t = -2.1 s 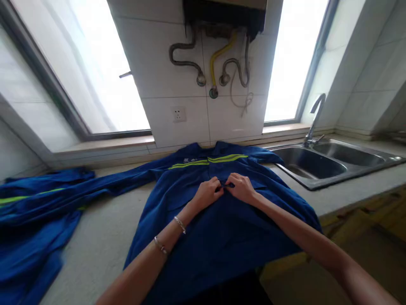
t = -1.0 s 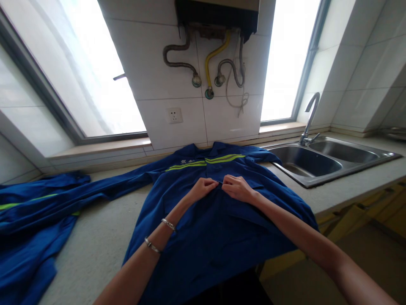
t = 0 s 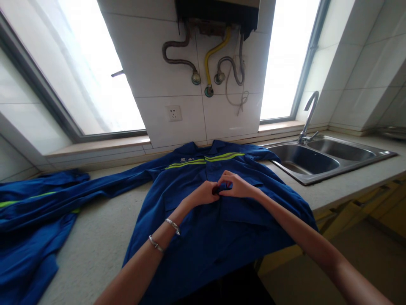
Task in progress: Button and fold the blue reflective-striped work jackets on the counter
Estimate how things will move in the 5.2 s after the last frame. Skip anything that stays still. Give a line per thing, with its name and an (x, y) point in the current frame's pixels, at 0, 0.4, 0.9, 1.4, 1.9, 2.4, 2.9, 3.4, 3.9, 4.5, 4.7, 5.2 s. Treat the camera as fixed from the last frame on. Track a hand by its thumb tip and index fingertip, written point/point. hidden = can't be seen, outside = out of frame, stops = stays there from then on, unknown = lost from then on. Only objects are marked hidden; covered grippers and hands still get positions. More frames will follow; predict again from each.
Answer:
left hand: (217, 197)/(218, 195) (216, 194)/(217, 193) (215, 189)/(215, 188) (243, 236)/(238, 223) (216, 210)/(217, 209) (203, 187)/(206, 182) (214, 186)/(208, 187) (223, 181)/(215, 184) (224, 180)/(216, 187) (215, 187)/(222, 188) (218, 191)/(223, 188) (222, 192)/(224, 190)
right hand: (222, 194)/(219, 187) (234, 214)/(224, 211) (249, 192)/(248, 175) (247, 189)/(245, 179) (243, 191)/(242, 189) (235, 188)/(233, 183) (225, 195)/(224, 195) (225, 189)/(224, 188) (224, 190)/(222, 189) (226, 187)/(225, 186) (226, 188)/(225, 187) (226, 191)/(225, 189)

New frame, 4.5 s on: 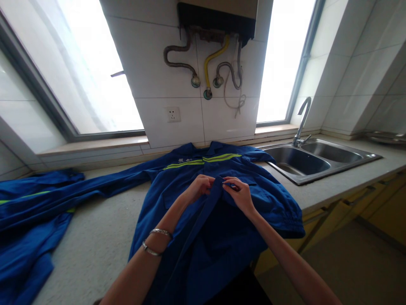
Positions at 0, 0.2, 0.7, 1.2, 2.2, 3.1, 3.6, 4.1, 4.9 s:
left hand: (214, 185)/(220, 186) (216, 189)/(221, 187) (220, 189)/(221, 188) (221, 191)/(223, 190) (216, 193)/(220, 190) (223, 190)/(217, 195) (216, 186)/(215, 189) (219, 188)/(218, 191) (217, 190)/(218, 191)
right hand: (224, 186)/(223, 184) (224, 186)/(223, 185) (224, 189)/(223, 187) (224, 188)/(222, 187) (222, 191)/(220, 191) (218, 195)/(220, 192) (221, 192)/(219, 190) (223, 190)/(224, 188) (224, 191)/(221, 189)

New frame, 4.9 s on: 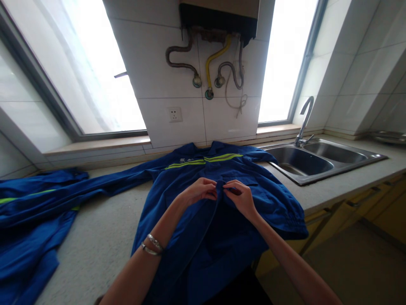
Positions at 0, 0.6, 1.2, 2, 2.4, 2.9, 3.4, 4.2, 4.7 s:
left hand: (218, 189)/(220, 190) (222, 192)/(220, 194) (224, 189)/(220, 193) (222, 192)/(219, 193) (222, 192)/(220, 194) (224, 189)/(222, 190) (226, 191)/(223, 189) (225, 194)/(222, 187) (223, 196)/(221, 189)

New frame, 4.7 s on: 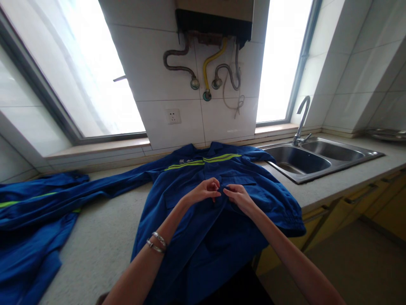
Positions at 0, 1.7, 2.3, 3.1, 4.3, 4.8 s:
left hand: (221, 195)/(219, 188) (140, 284)/(143, 287) (176, 188)/(173, 180) (211, 204)/(213, 190) (217, 211)/(213, 216) unknown

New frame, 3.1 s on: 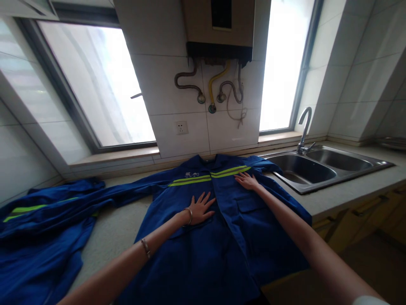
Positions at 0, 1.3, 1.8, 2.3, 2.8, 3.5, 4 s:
left hand: (215, 211)/(217, 198) (221, 219)/(217, 224) unknown
right hand: (235, 180)/(234, 176) (224, 161)/(223, 165) (222, 165)/(223, 165) (220, 167)/(220, 169) (216, 170)/(219, 165) (217, 170)/(220, 166) (211, 168)/(209, 166)

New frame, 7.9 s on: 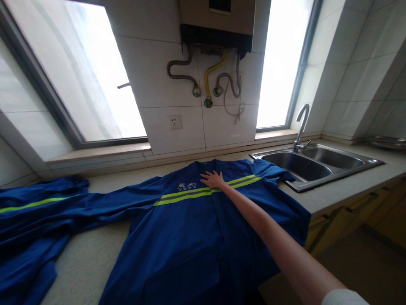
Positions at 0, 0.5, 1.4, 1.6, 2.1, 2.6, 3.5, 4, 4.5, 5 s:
blue reflective-striped work jacket: (213, 227) (213, 227) (213, 227) (213, 227) (213, 227) (210, 207) (208, 204) (207, 196) (208, 197) (210, 202)

